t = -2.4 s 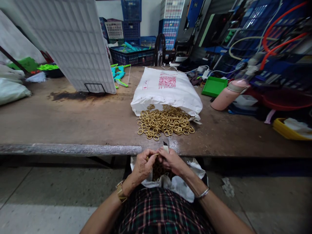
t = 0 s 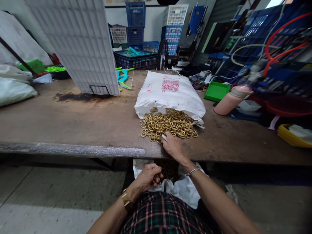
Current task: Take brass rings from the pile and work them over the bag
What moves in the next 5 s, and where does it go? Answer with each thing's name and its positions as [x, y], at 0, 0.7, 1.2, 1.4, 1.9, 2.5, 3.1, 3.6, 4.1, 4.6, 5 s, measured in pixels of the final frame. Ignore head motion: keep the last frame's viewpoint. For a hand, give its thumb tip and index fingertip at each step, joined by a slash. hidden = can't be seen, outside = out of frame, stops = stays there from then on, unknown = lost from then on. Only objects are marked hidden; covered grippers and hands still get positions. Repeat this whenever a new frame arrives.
small knife with white handle: [164, 137] [163, 137] [166, 139] [166, 145] [166, 151] [165, 150] [162, 156] [160, 157] [161, 145] [161, 144] [165, 146]
small bunch of brass rings: hidden hidden hidden hidden [159, 153] [158, 155] [158, 155] [157, 157] [154, 161] [148, 165] hidden
left hand: [163, 167]/[160, 172] [164, 173]/[166, 173] [163, 160]/[163, 162] [160, 154]/[160, 155] [158, 152]/[158, 157] [159, 154]/[158, 160] [158, 153]/[158, 158] [159, 156]/[157, 163] [153, 156]/[153, 160] [150, 154]/[149, 161] [155, 152]/[154, 149]
right hand: [163, 137]/[164, 136] [162, 137]/[163, 136] [165, 140]/[164, 139] [164, 146]/[163, 145] [161, 150]/[161, 152] [160, 150]/[162, 156] [164, 159]/[159, 158] [164, 158]/[160, 156] [159, 146]/[161, 143] [160, 146]/[161, 143] [163, 147]/[161, 148]

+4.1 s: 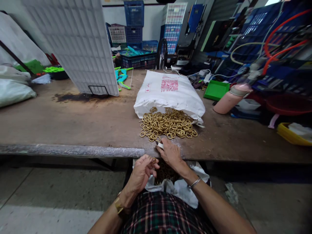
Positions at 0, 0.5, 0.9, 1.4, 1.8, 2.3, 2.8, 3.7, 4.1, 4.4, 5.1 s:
small knife with white handle: [160, 145] [160, 144] [164, 146] [173, 147] [175, 150] [177, 150] [168, 157] [159, 136] [166, 139] [167, 143] [170, 147]
small bunch of brass rings: [153, 161] [147, 165] hidden hidden hidden hidden hidden [150, 167] [152, 158] hidden hidden
brass ring: [160, 146] [160, 147] [161, 148] [169, 155] [171, 155] [172, 155] [169, 155] [154, 157] hidden hidden hidden
brass ring: hidden hidden hidden hidden hidden hidden hidden hidden [158, 141] [159, 146] [163, 151]
left hand: [152, 156]/[153, 160] [150, 154]/[148, 161] [155, 152]/[154, 149] [165, 155]/[167, 155] [169, 155]/[169, 159] [171, 153]/[168, 159] [168, 154]/[164, 160] [155, 154]/[156, 155] [156, 146]/[155, 147] [160, 145]/[159, 151] [164, 151]/[163, 157]
right hand: [158, 146]/[161, 143] [159, 146]/[161, 143] [162, 147]/[161, 148] [166, 150]/[166, 152] [170, 150]/[172, 158] [172, 150]/[171, 157] [170, 160]/[165, 159] [160, 137]/[160, 136] [162, 139]/[161, 141] [161, 144]/[162, 146] [164, 147]/[165, 152]

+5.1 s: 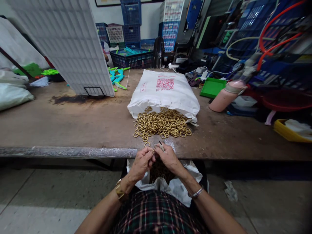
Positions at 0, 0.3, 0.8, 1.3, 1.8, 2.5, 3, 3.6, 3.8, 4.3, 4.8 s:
small knife with white handle: [162, 147] [160, 151] [157, 153] [153, 142] [151, 142] [156, 146] [155, 147] [152, 153] [152, 153] [153, 141] [148, 136]
small bunch of brass rings: hidden hidden hidden [145, 171] [139, 164] hidden hidden hidden hidden [142, 168] [134, 163]
brass ring: [154, 151] [154, 151] [153, 153] [149, 161] hidden hidden hidden hidden hidden hidden hidden
brass ring: [147, 144] [147, 144] [147, 144] [147, 144] [144, 143] [141, 148] [143, 150] [140, 151] [139, 152] [132, 155] hidden
left hand: [154, 150]/[154, 157] [154, 149]/[153, 155] [153, 151]/[152, 157] [151, 158]/[154, 166] [142, 152]/[142, 156] [145, 148]/[147, 153] [149, 151]/[148, 157] [147, 151]/[147, 157] [146, 152]/[146, 159] [143, 156]/[146, 165] [137, 153]/[139, 154]
right hand: [155, 146]/[157, 152] [158, 152]/[157, 156] [159, 158]/[154, 155] [153, 144]/[154, 143] [152, 143]/[151, 142] [150, 147]/[151, 150] [149, 147]/[152, 152] [154, 156]/[150, 156] [154, 156]/[150, 155] [155, 143]/[153, 142] [149, 138]/[150, 137]

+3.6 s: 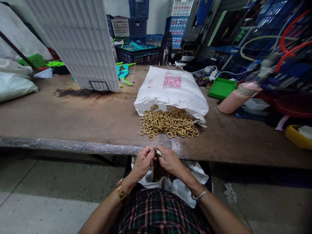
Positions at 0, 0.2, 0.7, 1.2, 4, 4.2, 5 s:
small knife with white handle: [158, 152] [158, 152] [159, 140] [154, 135] hidden [169, 139] [172, 137]
small bunch of brass rings: hidden hidden [150, 168] [141, 162] hidden hidden hidden
left hand: [155, 150]/[154, 156] [154, 151]/[153, 158] [152, 155]/[155, 165] [145, 151]/[146, 152] unknown
right hand: [160, 156]/[156, 155] [160, 156]/[156, 154] [161, 142]/[159, 140] [155, 136]/[156, 135] unknown

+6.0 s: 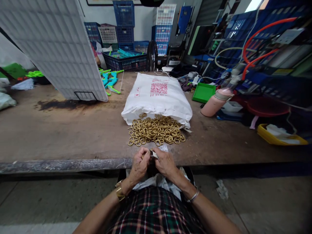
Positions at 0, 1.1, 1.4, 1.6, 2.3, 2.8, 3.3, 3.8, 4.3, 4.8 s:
small knife with white handle: [155, 155] [157, 149] [158, 150] [156, 152] [156, 151] [152, 154] [151, 155] [161, 143] [158, 148] [156, 149]
brass ring: hidden hidden hidden hidden hidden hidden hidden hidden [154, 148] [148, 153]
left hand: [151, 151]/[150, 156] [147, 147]/[148, 153] [146, 149]/[146, 154] [147, 150]/[146, 153] [148, 152]/[149, 156] [146, 151]/[146, 156] [147, 153]/[146, 159] [143, 151]/[144, 155] [144, 149]/[143, 152] [147, 150]/[147, 154]
right hand: [157, 158]/[152, 155] [150, 150]/[150, 157] [152, 150]/[152, 154] [151, 150]/[152, 155] [150, 150]/[151, 154] [153, 156]/[150, 157] [155, 158]/[152, 155] [161, 144]/[163, 141] [158, 149]/[156, 147] [150, 148]/[151, 156]

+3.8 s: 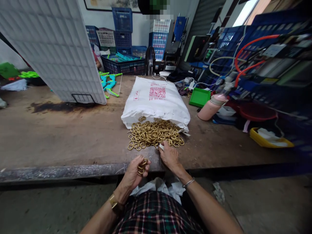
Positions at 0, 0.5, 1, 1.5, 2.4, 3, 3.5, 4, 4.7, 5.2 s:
small knife with white handle: [161, 147] [159, 152] [157, 153] [157, 153] [151, 160] [148, 150] [143, 149] [154, 149] stops
small bunch of brass rings: [142, 168] [142, 164] hidden hidden hidden [137, 171] [132, 168] [134, 158] [138, 161] [142, 163]
brass ring: hidden [154, 152] [149, 157] [149, 158] [146, 159] [142, 159] hidden hidden hidden hidden
left hand: [144, 155]/[145, 160] [145, 153]/[144, 156] [148, 155]/[148, 159] [149, 157]/[149, 161] [147, 157]/[147, 162] [141, 158]/[143, 163] [134, 156]/[137, 158] [140, 152]/[140, 150] [147, 152]/[147, 156] [147, 153]/[147, 157]
right hand: [161, 148]/[162, 145] [158, 153]/[156, 151] [151, 153]/[152, 161] [152, 153]/[153, 158] [153, 161]/[150, 162] [150, 152]/[148, 149] [148, 150]/[145, 148] [148, 150]/[150, 154] stops

